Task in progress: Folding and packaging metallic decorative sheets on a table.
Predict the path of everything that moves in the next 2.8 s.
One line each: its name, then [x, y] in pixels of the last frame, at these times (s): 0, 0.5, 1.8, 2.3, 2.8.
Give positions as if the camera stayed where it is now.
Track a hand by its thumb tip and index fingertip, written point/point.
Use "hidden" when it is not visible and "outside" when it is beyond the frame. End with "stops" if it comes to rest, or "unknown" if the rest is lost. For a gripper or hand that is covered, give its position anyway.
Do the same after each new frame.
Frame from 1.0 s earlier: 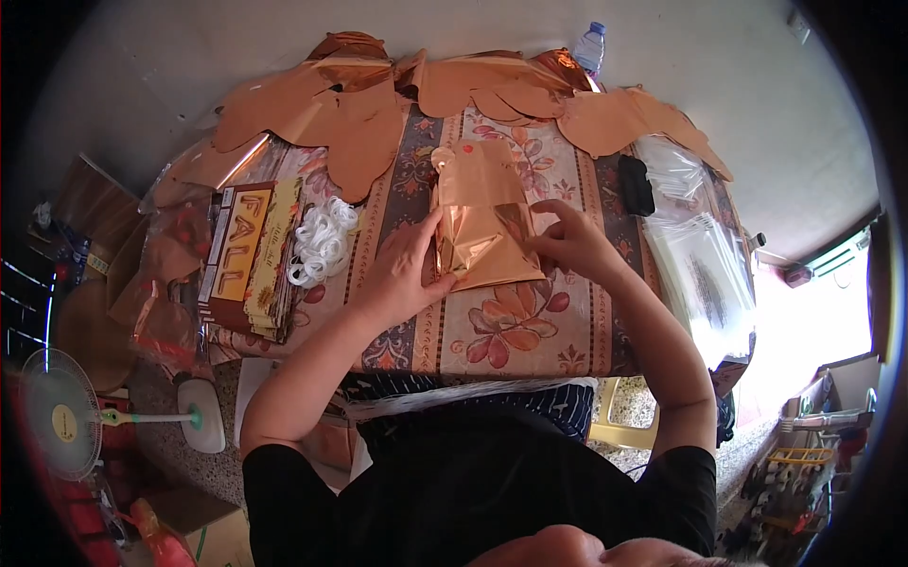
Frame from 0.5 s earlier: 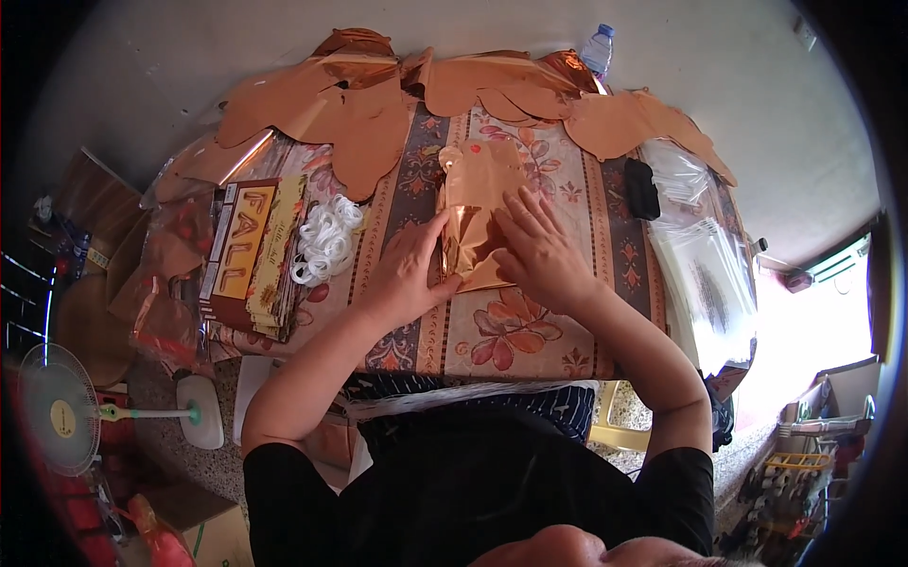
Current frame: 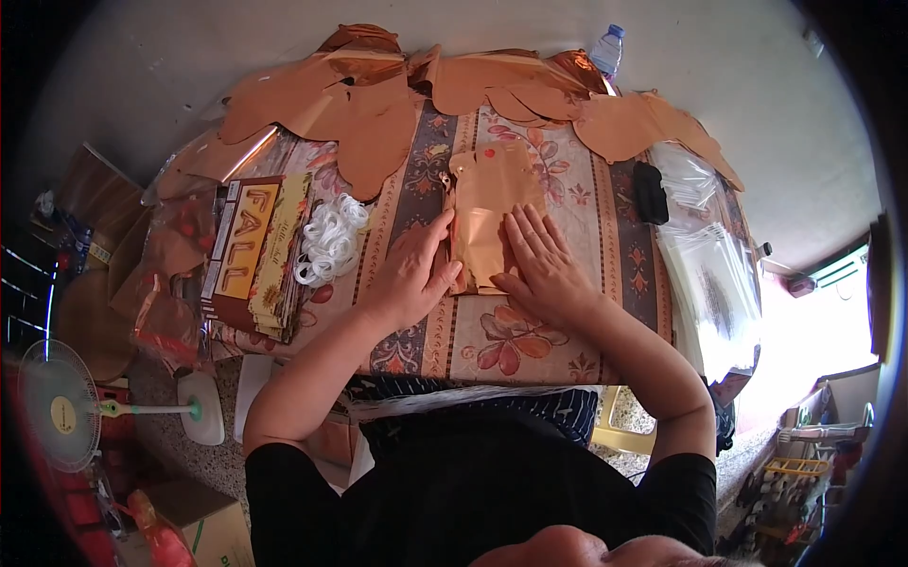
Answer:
left hand: [458, 268]/[445, 210] [446, 266]/[446, 210] [459, 281]/[450, 241] [457, 289]/[449, 239] [456, 291]/[459, 247]

